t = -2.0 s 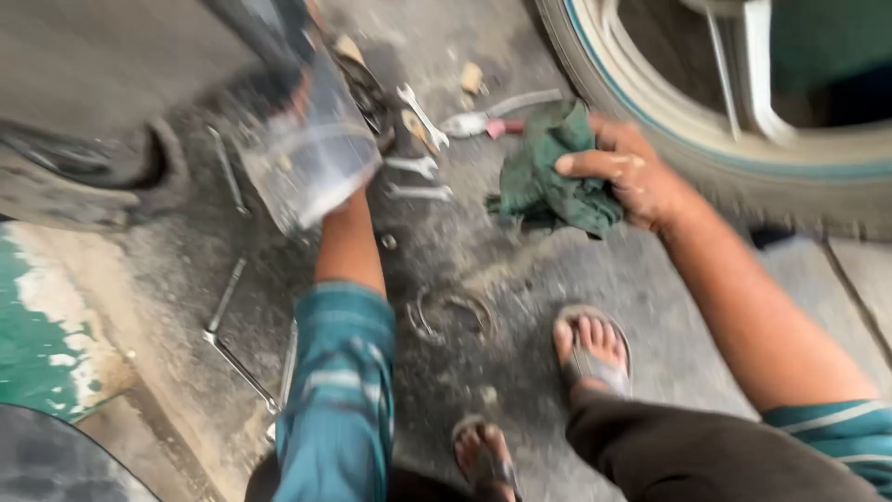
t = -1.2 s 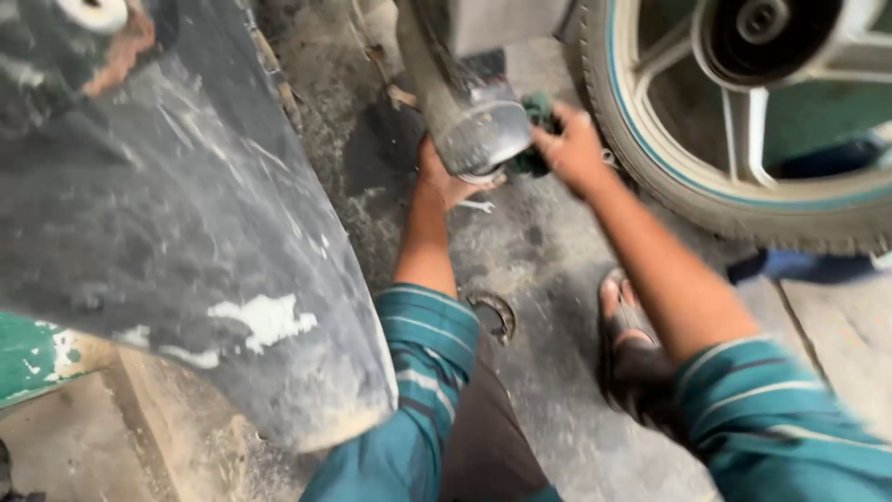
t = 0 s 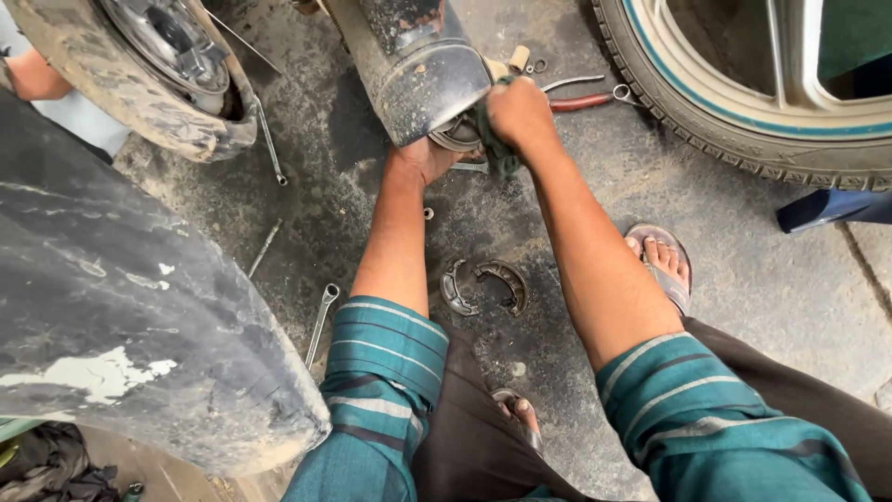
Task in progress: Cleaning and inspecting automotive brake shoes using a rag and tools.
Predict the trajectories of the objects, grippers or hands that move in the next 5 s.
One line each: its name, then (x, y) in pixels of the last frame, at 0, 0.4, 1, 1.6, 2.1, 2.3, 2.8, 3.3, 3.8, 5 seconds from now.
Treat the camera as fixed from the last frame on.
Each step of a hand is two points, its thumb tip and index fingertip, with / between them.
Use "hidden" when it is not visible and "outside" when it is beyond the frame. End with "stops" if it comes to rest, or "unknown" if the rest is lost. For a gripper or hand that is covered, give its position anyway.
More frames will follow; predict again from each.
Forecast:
dark green rag: (493, 130) (592, 116) (443, 136) (451, 132) (458, 130) (435, 144) (491, 150) (482, 89) (498, 102) (479, 122)
round metal brake backing plate: (457, 120) (462, 103) (445, 97) (432, 100) (433, 111) (427, 116) (434, 124) (421, 125) (432, 125) (439, 125)
left hand: (424, 85)/(471, 93) (434, 83)/(479, 86) (413, 109)/(441, 105) (406, 107)/(435, 103) (410, 101)/(443, 104) (400, 103)/(436, 110) (395, 97)/(445, 101) (368, 94)/(434, 97) (360, 84)/(452, 94) (383, 89)/(445, 93)
right hand: (513, 85)/(526, 87) (625, 88)/(607, 79) (468, 137)/(447, 104) (437, 137)/(432, 117) (469, 121)/(459, 91) (435, 144)/(430, 100) (507, 140)/(475, 121) (445, 130)/(436, 102) (496, 91)/(513, 78) (491, 121)/(473, 95)

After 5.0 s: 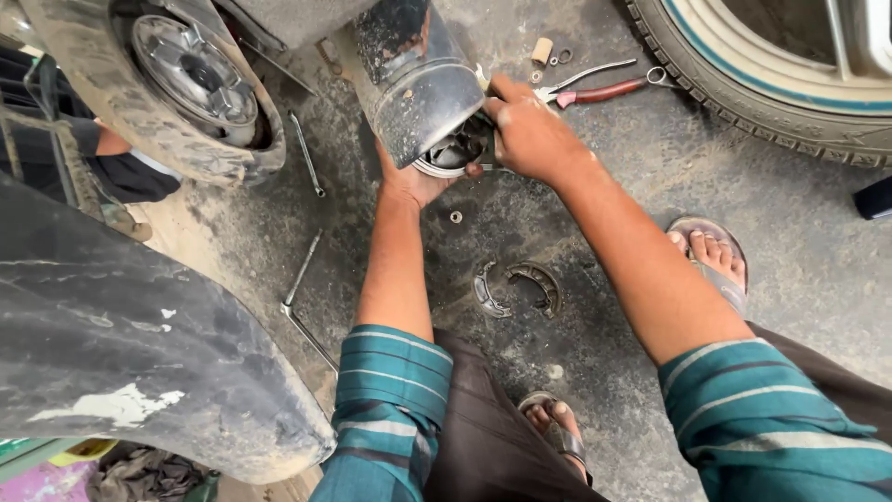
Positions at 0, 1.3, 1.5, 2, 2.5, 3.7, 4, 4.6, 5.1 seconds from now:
dark green rag: (488, 128) (535, 161) (529, 90) (477, 149) (479, 160) (501, 105) (631, 71) (484, 156) (476, 132)
round metal brake backing plate: (449, 134) (431, 132) (445, 131) (445, 136) (447, 130) (463, 123) (461, 123) (448, 135) (455, 130)
left hand: (389, 105)/(453, 101) (353, 109)/(437, 97) (375, 107)/(453, 99) (389, 99)/(451, 89) (419, 104)/(463, 101) (429, 97)/(473, 93) (421, 95)/(479, 98) (404, 103)/(461, 97) (408, 101)/(466, 97)
right hand: (500, 126)/(480, 101) (516, 113)/(498, 106) (534, 90)/(524, 70) (473, 147)/(481, 126) (498, 119)/(502, 119) (507, 105)/(520, 79) (682, 27)/(729, 1) (493, 126)/(460, 99) (490, 125)/(470, 107)

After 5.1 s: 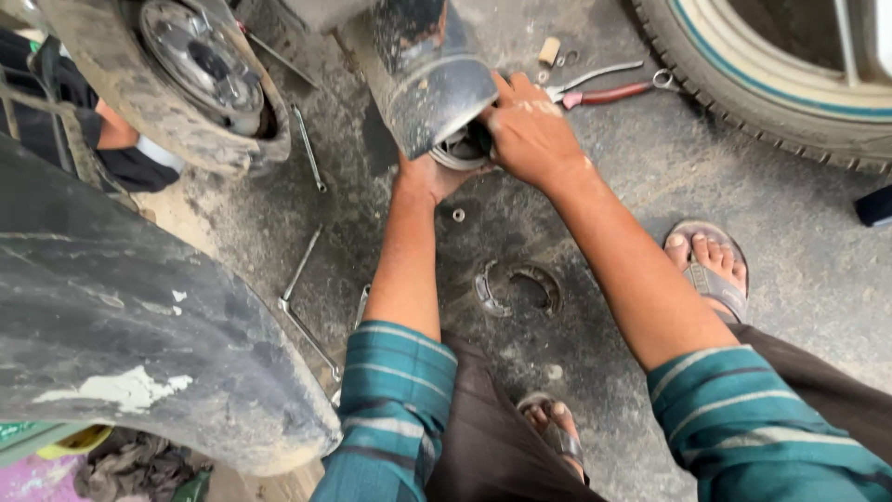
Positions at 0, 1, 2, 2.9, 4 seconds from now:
dark green rag: (482, 134) (479, 99) (492, 102) (499, 104) (514, 83)
round metal brake backing plate: (460, 131) (456, 130) (464, 121) (472, 119) (485, 87)
left hand: (415, 102)/(472, 99) (414, 108)/(469, 101) (423, 99)/(471, 95) (431, 95)/(481, 94) (439, 71)/(506, 60)
right hand: (497, 127)/(477, 109) (482, 97)/(452, 64) (505, 84)/(464, 55) (518, 91)/(469, 46) (495, 44)/(476, 10)

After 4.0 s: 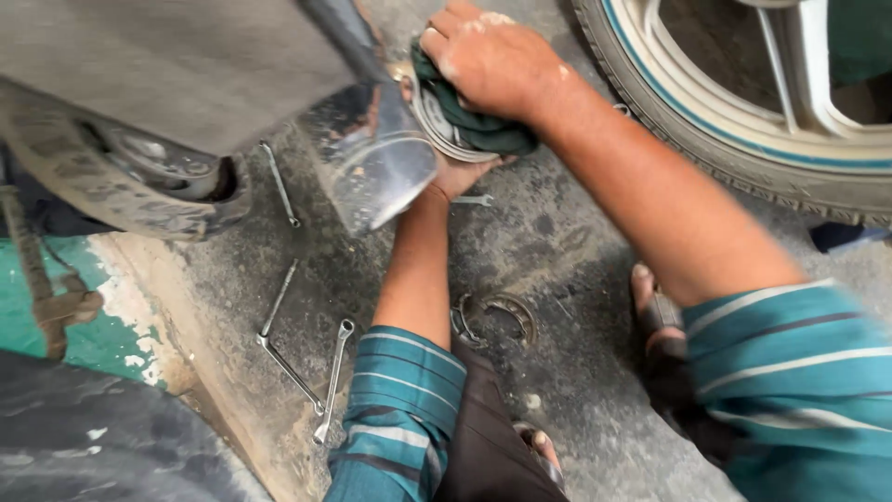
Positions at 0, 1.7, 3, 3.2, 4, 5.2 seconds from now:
dark green rag: (471, 114) (504, 44) (424, 64) (449, 78) hidden (413, 67)
left hand: (401, 98)/(468, 84) (429, 119)/(457, 107) (422, 106)/(455, 99) (422, 110)/(457, 97) (422, 110)/(460, 102) (421, 105)/(462, 92)
right hand: (449, 77)/(428, 45) outside (431, 70)/(432, 26) (469, 66)/(447, 22) (416, 53)/(423, 16) (429, 73)/(416, 37)

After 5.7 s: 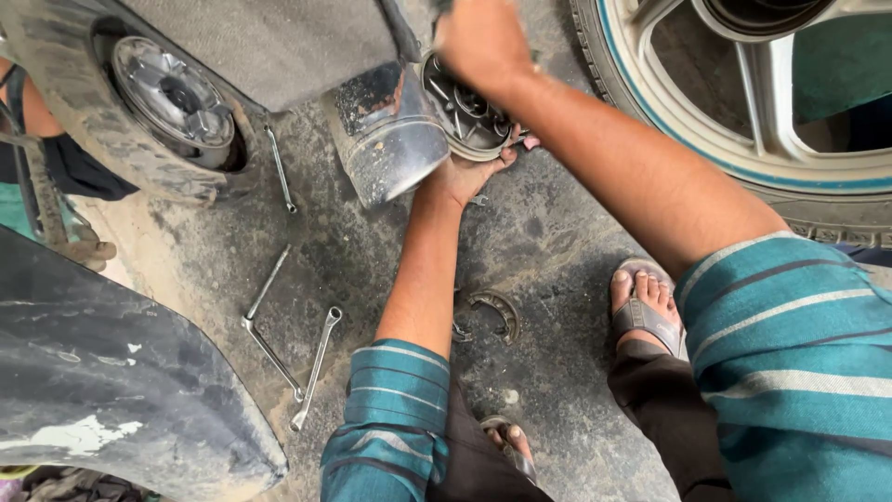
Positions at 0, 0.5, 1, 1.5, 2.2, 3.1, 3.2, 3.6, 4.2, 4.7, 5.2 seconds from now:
dark green rag: (450, 46) (461, 28) (422, 64) (436, 71) (455, 80) (470, 107) (463, 116) (463, 111) (459, 134) (520, 124) (460, 113)
round metal brake backing plate: (470, 103) (468, 98) (470, 107) (466, 98) (466, 108) (465, 110) (460, 107) (464, 110) (459, 113) stops
left hand: (441, 107)/(483, 99) (437, 97)/(494, 91) (437, 98)/(493, 96) (434, 101)/(494, 96) (431, 105)/(482, 93) (436, 107)/(482, 97) (432, 108)/(478, 96) (428, 110)/(467, 97) (421, 115)/(462, 99) (421, 117)/(462, 108) (426, 115)/(466, 106)

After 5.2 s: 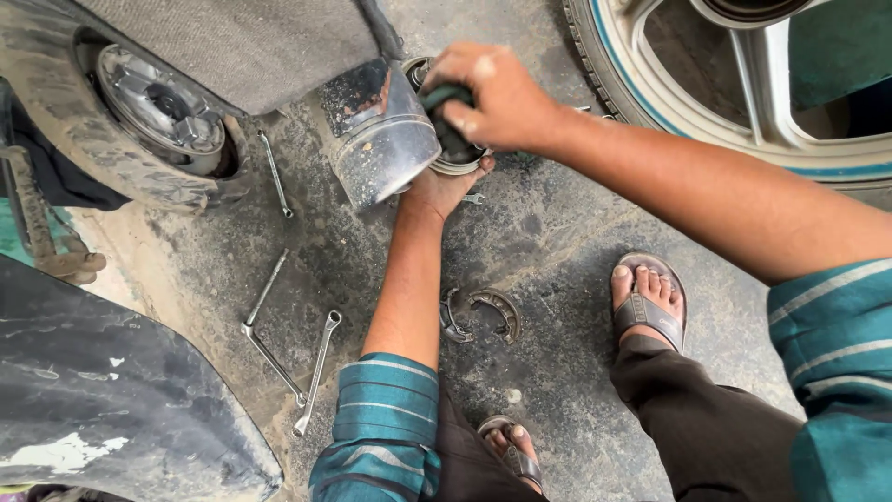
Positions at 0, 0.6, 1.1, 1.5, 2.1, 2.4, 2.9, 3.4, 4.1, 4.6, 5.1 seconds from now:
dark green rag: (449, 116) (442, 130) (514, 131) (520, 106) (507, 108) (451, 137) (464, 135) (451, 124) (457, 149) (508, 120) (470, 119)
right hand: (449, 98)/(442, 82) (457, 120)/(422, 88) (448, 103)/(456, 96) (429, 134)/(413, 85) (461, 74)/(454, 80) (446, 120)/(417, 95) (444, 120)/(430, 111) (478, 111)/(434, 101) (470, 144)/(441, 140) (505, 101)/(492, 88) (466, 136)/(463, 108)

